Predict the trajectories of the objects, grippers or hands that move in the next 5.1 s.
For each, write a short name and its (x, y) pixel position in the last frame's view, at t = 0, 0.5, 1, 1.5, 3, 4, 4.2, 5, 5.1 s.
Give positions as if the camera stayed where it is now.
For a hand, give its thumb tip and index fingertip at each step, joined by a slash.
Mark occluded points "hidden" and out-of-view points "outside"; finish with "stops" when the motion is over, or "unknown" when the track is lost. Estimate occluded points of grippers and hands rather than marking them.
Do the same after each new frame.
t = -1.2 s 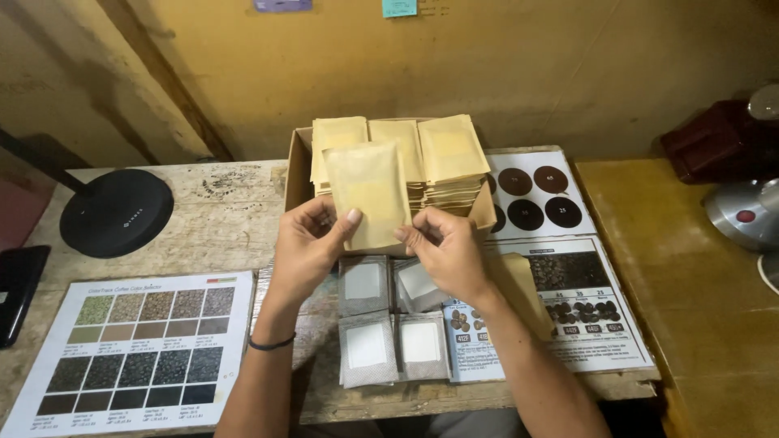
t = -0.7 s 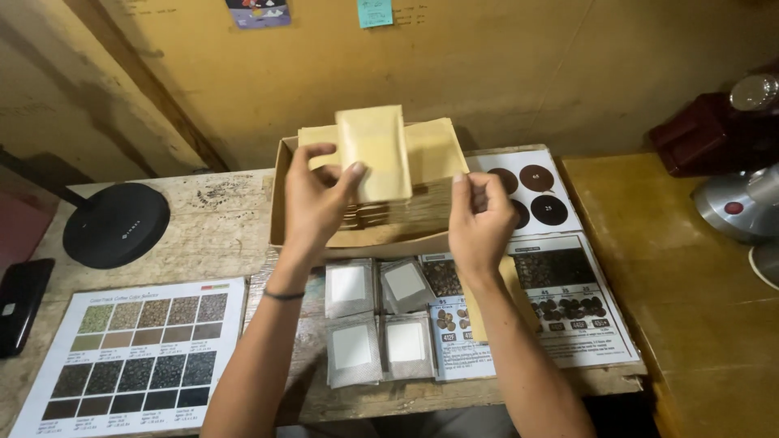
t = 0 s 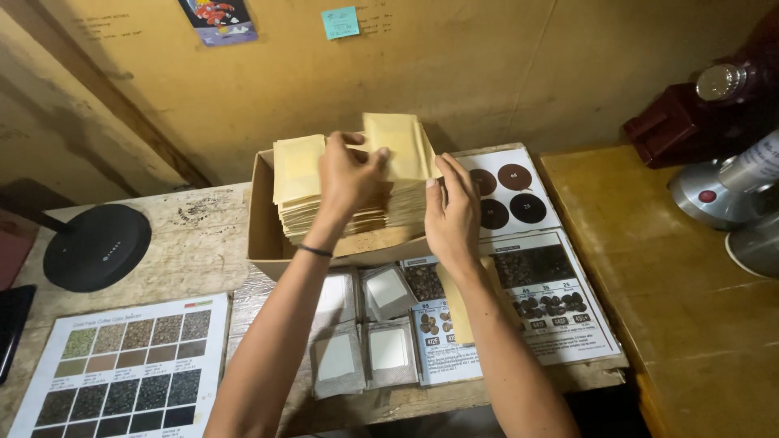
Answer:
filled kraft paper pouch: (393, 146) (353, 161) stops
empty kraft paper pouch: (469, 301) (469, 301) (469, 301) (469, 301) (467, 320) (322, 208) (314, 210) (302, 223) (302, 224)
left hand: (387, 154)/(362, 142) (332, 166)/(321, 158) (353, 184)/(350, 171) (352, 248)/(359, 240) (459, 344)/(459, 320) (271, 199)/(273, 202) (331, 229)/(329, 220) (320, 233)/(324, 239) (320, 232)/(324, 239)
right hand: (432, 181)/(436, 158) (424, 186)/(431, 166) (417, 190)/(426, 169) (444, 175)/(443, 193) (486, 329)/(474, 328) (374, 194)/(380, 205) (365, 211)/(367, 218) (338, 254)/(331, 241) (335, 253)/(339, 252)

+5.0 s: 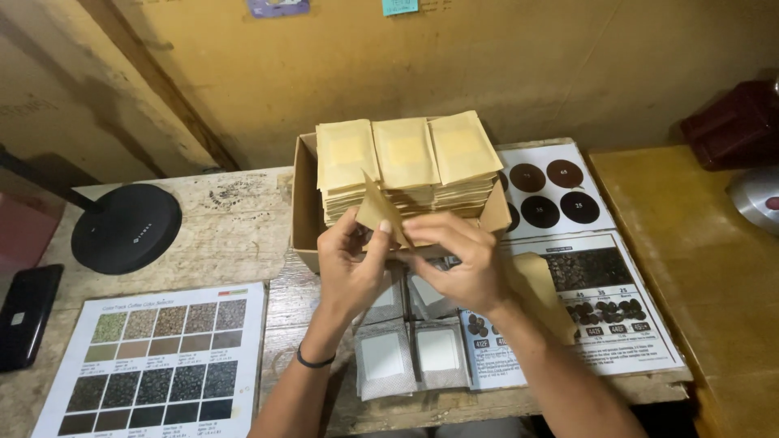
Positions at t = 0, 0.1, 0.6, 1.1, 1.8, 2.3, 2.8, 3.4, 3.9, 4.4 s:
empty kraft paper pouch: (382, 213) (382, 215) (383, 210) (386, 213) (388, 214) (375, 224) (399, 204) (403, 206) (402, 202) (402, 195)
left hand: (384, 225)/(387, 231) (384, 224)/(388, 231) (408, 235)/(403, 237) (416, 233)/(411, 233) (412, 231)/(410, 234) (420, 248)/(413, 247) (348, 197)/(353, 199) (350, 201)/(353, 204) (352, 200)/(351, 198) (346, 203)/(347, 214)
right hand: (406, 249)/(402, 234) (402, 248)/(407, 246) (417, 232)/(407, 218) (417, 227)/(404, 221) (425, 226)/(412, 222) (422, 237)/(422, 246) (454, 210)/(442, 203) (445, 203)/(448, 203) (445, 203)/(445, 208) (446, 208)/(446, 211)

